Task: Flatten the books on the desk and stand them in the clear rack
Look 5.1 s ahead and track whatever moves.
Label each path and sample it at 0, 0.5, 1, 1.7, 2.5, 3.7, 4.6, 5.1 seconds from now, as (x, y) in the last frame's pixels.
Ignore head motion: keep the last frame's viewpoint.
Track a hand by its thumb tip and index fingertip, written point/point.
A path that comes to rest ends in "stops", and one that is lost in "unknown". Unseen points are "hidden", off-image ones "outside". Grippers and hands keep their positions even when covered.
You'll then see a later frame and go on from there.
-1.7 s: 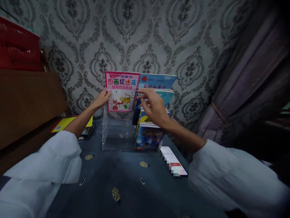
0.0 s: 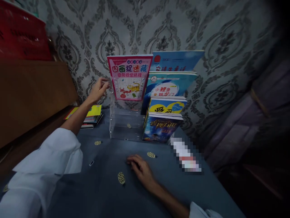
yellow workbook with red stripe: (87, 111) (84, 112) (82, 116) (87, 163) (127, 188) (140, 186) (141, 186) (134, 188)
left hand: (108, 82)/(107, 81) (101, 117)/(96, 114) (86, 125)/(89, 124) (71, 175)/(76, 159) (115, 183)/(118, 160) (124, 163)/(127, 152) (134, 159)/(141, 154) (139, 162)/(145, 156)
right hand: (130, 161)/(125, 162) (130, 160)/(125, 161) (130, 161)/(125, 162) (130, 162)/(124, 163) (137, 160)/(129, 156) (149, 156)/(143, 148) (150, 147)/(144, 142) (155, 146)/(149, 142)

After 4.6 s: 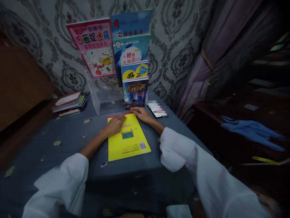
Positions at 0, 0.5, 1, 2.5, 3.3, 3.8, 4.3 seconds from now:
yellow workbook with red stripe: (127, 135) (121, 137) (116, 137) (118, 139) (121, 136) stops
left hand: (121, 123)/(126, 119) (125, 123)/(129, 119) (121, 119)/(122, 115) (131, 125)/(133, 120) (129, 120)/(133, 116) (129, 123)/(135, 121) (129, 125)/(137, 124)
right hand: (133, 112)/(128, 110) (135, 109)/(131, 108) (137, 111)/(133, 112) (136, 112)/(138, 118) (134, 112)/(130, 114) (134, 113)/(132, 116) (134, 115)/(132, 119)

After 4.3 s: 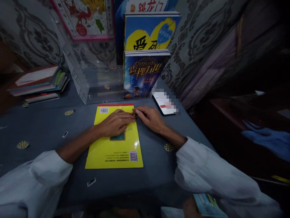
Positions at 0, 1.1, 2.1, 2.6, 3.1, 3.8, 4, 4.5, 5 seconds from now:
yellow workbook with red stripe: (116, 135) (117, 129) (117, 129) (116, 129) (117, 129) (116, 128) (116, 129) stops
left hand: (127, 124)/(138, 122) (128, 119)/(135, 116) (134, 132)/(140, 128) (135, 138)/(141, 133) (138, 146)/(143, 142) (140, 161)/(145, 152) (140, 165)/(144, 154) (141, 174)/(143, 159) (116, 178)/(121, 165)
right hand: (135, 111)/(131, 114) (135, 114)/(128, 111) (138, 114)/(132, 115) (138, 116)/(135, 121) (139, 121)/(136, 127) (145, 140)/(139, 142) (147, 148)/(139, 148) (149, 159)/(139, 155) (148, 158)/(137, 154)

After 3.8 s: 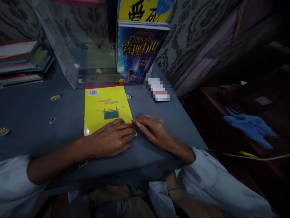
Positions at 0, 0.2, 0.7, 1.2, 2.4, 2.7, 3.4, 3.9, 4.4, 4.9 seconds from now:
yellow workbook with red stripe: (109, 113) (108, 114) (107, 114) (106, 114) (106, 113) (107, 114) (110, 113) (111, 114) (116, 151) (115, 164)
left hand: (131, 143)/(137, 135) (132, 146)/(136, 137) (132, 154)/(134, 142) (109, 158)/(114, 147) (86, 150)/(90, 154) (87, 151)/(90, 153) (89, 146)/(96, 142) (94, 104)/(96, 95) (96, 136)/(101, 122) (95, 145)/(102, 130)
right hand: (137, 124)/(131, 126) (139, 131)/(132, 131) (140, 141)/(131, 137) (140, 140)/(129, 136) (84, 125)/(76, 119) (84, 104)/(78, 100) (111, 96)/(105, 91) (116, 96)/(112, 90) (134, 157)/(125, 129) (137, 166)/(127, 157)

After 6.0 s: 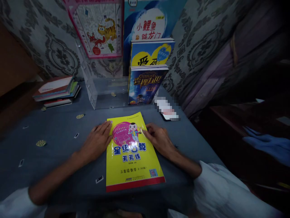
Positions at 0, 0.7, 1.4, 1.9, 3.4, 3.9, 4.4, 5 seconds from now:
yellow workbook with red stripe: (131, 150) (131, 152) (131, 151) (129, 150) (129, 148) (128, 138) (129, 137) (129, 135)
left hand: (112, 135)/(113, 125) (112, 132)/(114, 124) (115, 135)/(114, 123) (137, 134)/(139, 117) (141, 127)/(143, 116) (139, 118)/(141, 110) (142, 128)/(146, 120) (148, 177)/(159, 164)
right hand: (140, 129)/(143, 132) (106, 139)/(107, 121) (139, 123)/(132, 115) (145, 109)/(136, 110) (160, 185)/(151, 173) (156, 164)/(146, 157) (160, 169)/(154, 164) (163, 173)/(158, 169)

